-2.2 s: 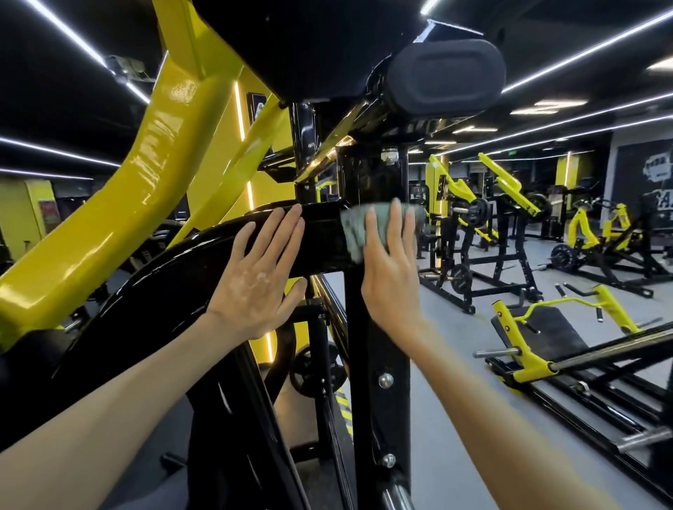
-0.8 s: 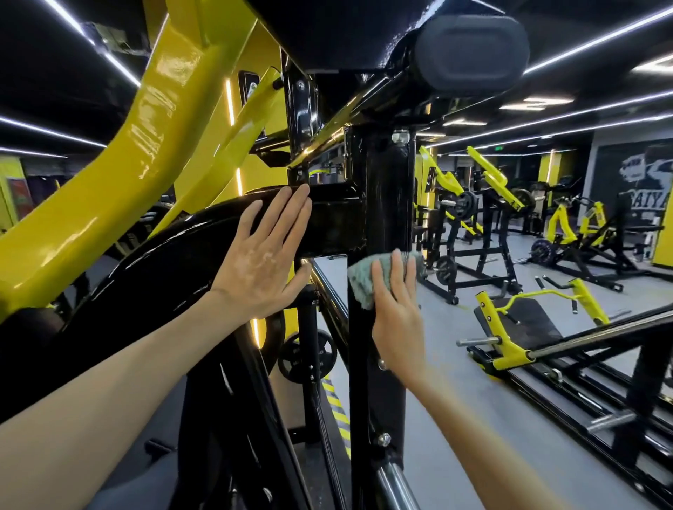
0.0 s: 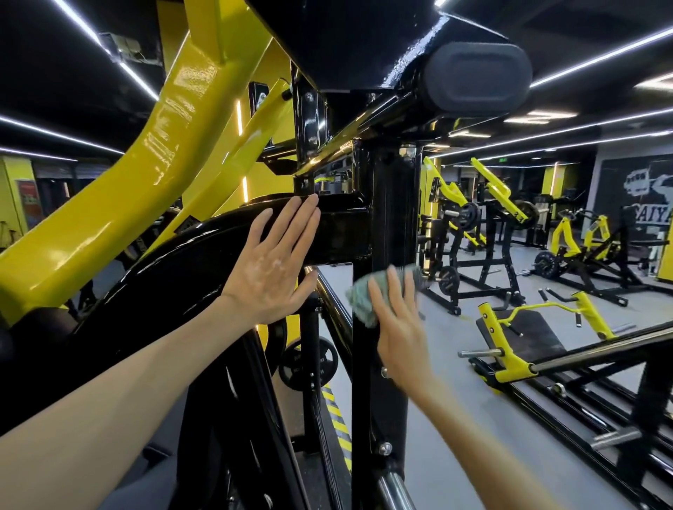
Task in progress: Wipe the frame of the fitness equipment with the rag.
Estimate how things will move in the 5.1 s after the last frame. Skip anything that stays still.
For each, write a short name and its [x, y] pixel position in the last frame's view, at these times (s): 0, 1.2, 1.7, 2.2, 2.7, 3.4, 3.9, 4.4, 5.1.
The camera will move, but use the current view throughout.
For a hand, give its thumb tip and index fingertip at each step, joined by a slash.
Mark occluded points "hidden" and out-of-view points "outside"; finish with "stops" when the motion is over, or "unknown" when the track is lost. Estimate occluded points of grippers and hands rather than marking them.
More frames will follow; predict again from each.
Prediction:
green rag: [381, 290] [263, 281] [238, 308] [231, 307] [249, 407] [253, 398] [265, 432] [229, 352] [210, 295]
left hand: [315, 268]/[310, 207] [150, 332]/[154, 281] [156, 333]/[155, 283] [154, 330]/[150, 282] [150, 355]/[146, 311] [154, 359]/[146, 312] stops
right hand: [380, 313]/[371, 275] [282, 311]/[253, 272] [229, 332]/[241, 292] [213, 337]/[214, 306] [246, 442]/[222, 407] [256, 434]/[230, 394] [270, 469]/[243, 426] [220, 384]/[210, 349] [193, 330]/[197, 289]

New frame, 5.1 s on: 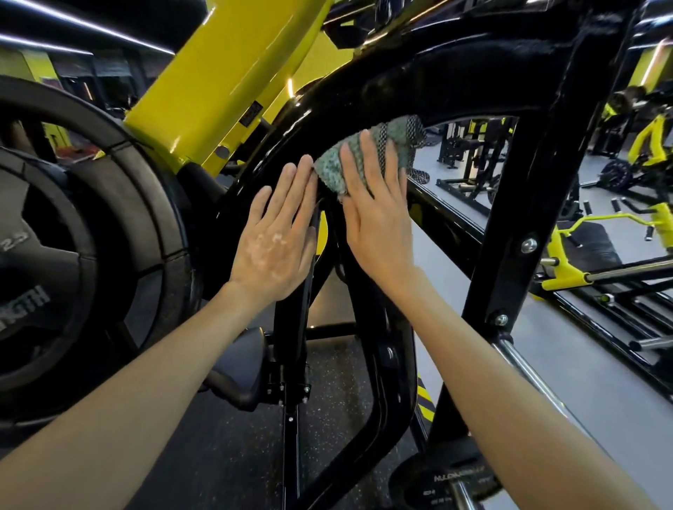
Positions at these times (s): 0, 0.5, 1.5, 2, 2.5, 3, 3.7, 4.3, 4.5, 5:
green rag: [368, 150] [387, 315] [390, 312] [397, 363] [393, 383] [391, 336] [393, 282] [403, 392] [400, 336] [401, 410]
left hand: [311, 222]/[308, 167] [339, 249]/[358, 203] [355, 308]/[380, 282] [361, 313]/[375, 286] [360, 313]/[376, 286] [346, 307]/[376, 286] [344, 290]/[365, 259] [368, 338]/[383, 310] stops
right hand: [350, 189]/[353, 144] [377, 341]/[373, 305] [380, 333]/[374, 306] [392, 380]/[386, 355] [392, 407]/[383, 375] [384, 356]/[384, 333] [384, 304]/[379, 279] [392, 408]/[395, 380] [387, 351]/[393, 326] [397, 431]/[390, 403]

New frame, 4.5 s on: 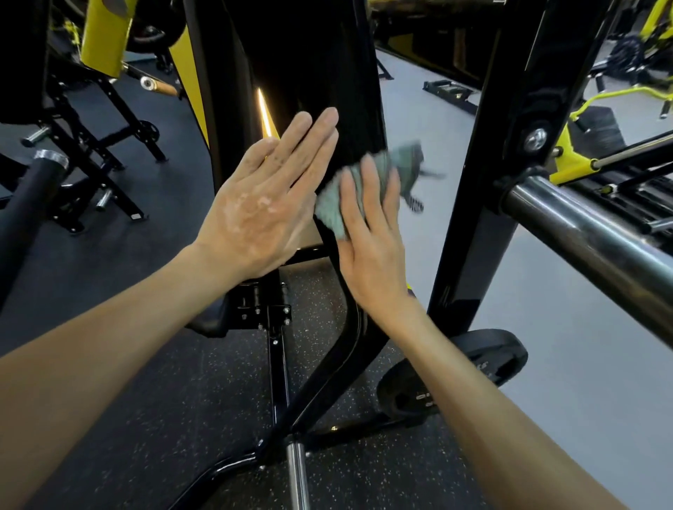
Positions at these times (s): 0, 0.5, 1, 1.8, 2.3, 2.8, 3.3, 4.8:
green rag: [368, 185] [383, 308] [405, 237] [384, 312] [378, 314] [387, 238] [386, 285] outside
left hand: [310, 184]/[328, 120] [314, 193]/[325, 126] [336, 223]/[347, 168] [325, 251]/[347, 199] stops
right hand: [351, 215]/[355, 166] [379, 334]/[367, 299] [414, 239]/[406, 232] [378, 306]/[378, 307] [372, 314]/[377, 312] [375, 261]/[383, 227] [357, 308]/[390, 273] outside

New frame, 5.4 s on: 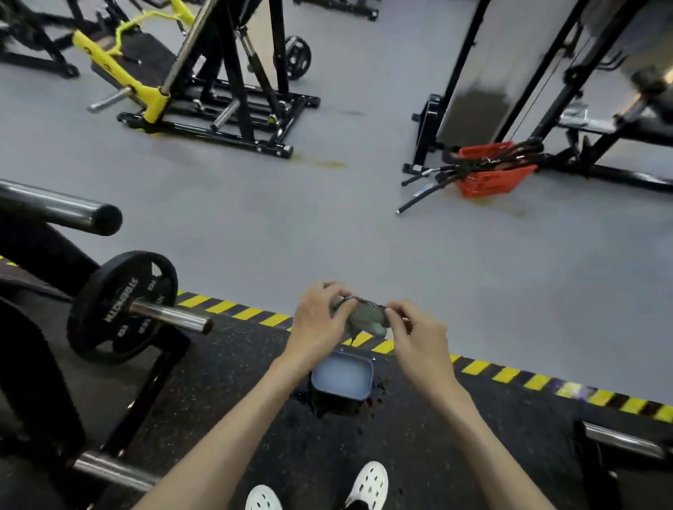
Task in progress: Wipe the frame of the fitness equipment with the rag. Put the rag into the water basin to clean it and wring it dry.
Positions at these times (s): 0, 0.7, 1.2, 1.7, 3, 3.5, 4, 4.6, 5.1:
green rag: [364, 317] [374, 336] [361, 354] [353, 373] hidden [344, 373] [346, 369] [345, 379] [344, 374]
left hand: [354, 297]/[352, 299] [339, 333]/[351, 323] [333, 339]/[338, 338] [339, 362]/[339, 361] unknown
right hand: [388, 310]/[380, 314] [405, 325]/[400, 326] [388, 351]/[383, 351] [374, 373]/[372, 372] unknown

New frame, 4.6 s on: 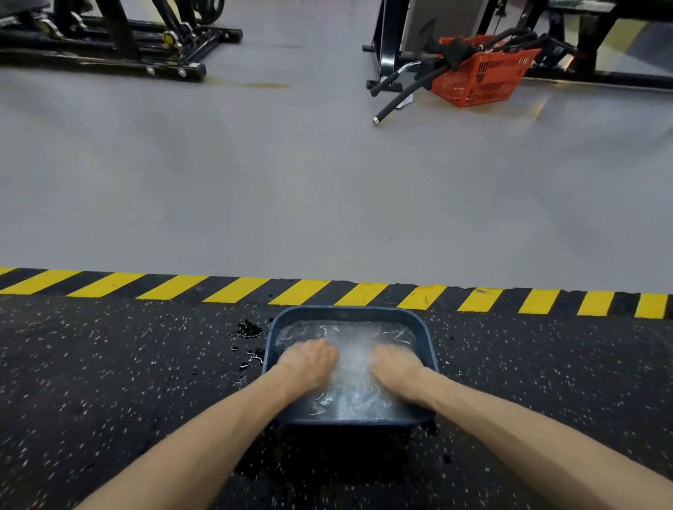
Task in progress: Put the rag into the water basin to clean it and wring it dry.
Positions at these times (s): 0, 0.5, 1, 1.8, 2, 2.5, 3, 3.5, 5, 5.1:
green rag: [354, 379] [353, 362] [355, 377] [343, 365] [343, 382] [357, 350] [367, 330] [377, 340] [359, 339] [367, 336]
left hand: [316, 348]/[321, 349] [350, 365]/[342, 330] [326, 357]/[327, 356] [340, 382]/[334, 340] [319, 366]/[318, 354] [342, 353]/[332, 359] [366, 336]/[367, 300] [364, 334]/[378, 315] [352, 365]/[348, 334] [346, 356]/[362, 306]
right hand: [380, 359]/[378, 358] [374, 367]/[366, 345] [378, 368]/[377, 367] [364, 394]/[355, 350] [373, 372]/[368, 364] [375, 364]/[375, 364] [343, 374]/[345, 317] [361, 364]/[364, 356] [362, 341]/[355, 325] [356, 350]/[364, 346]

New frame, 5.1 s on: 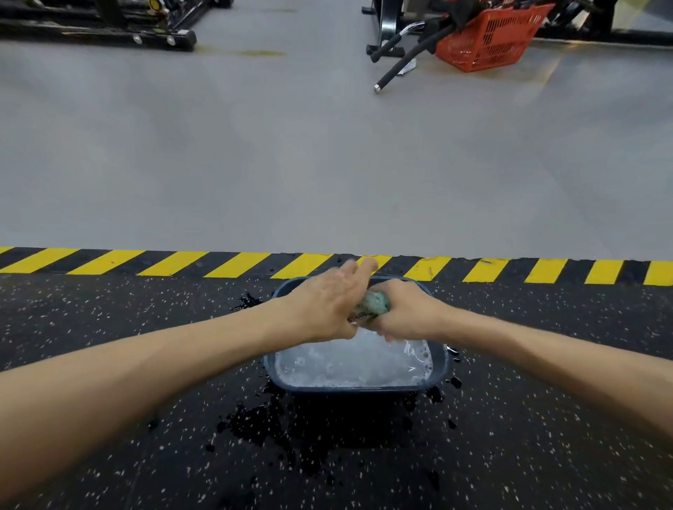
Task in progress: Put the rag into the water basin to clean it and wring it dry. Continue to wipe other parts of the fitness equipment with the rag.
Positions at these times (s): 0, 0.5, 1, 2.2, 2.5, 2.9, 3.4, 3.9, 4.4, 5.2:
green rag: [371, 305] hidden hidden [440, 115] hidden hidden hidden hidden hidden hidden
left hand: [350, 325]/[365, 275] [351, 301]/[359, 303] [354, 346]/[347, 322] [439, 107]/[440, 62] unknown
right hand: [360, 319]/[368, 315] [355, 353]/[372, 337] [393, 323]/[375, 312] [459, 106]/[419, 118] unknown

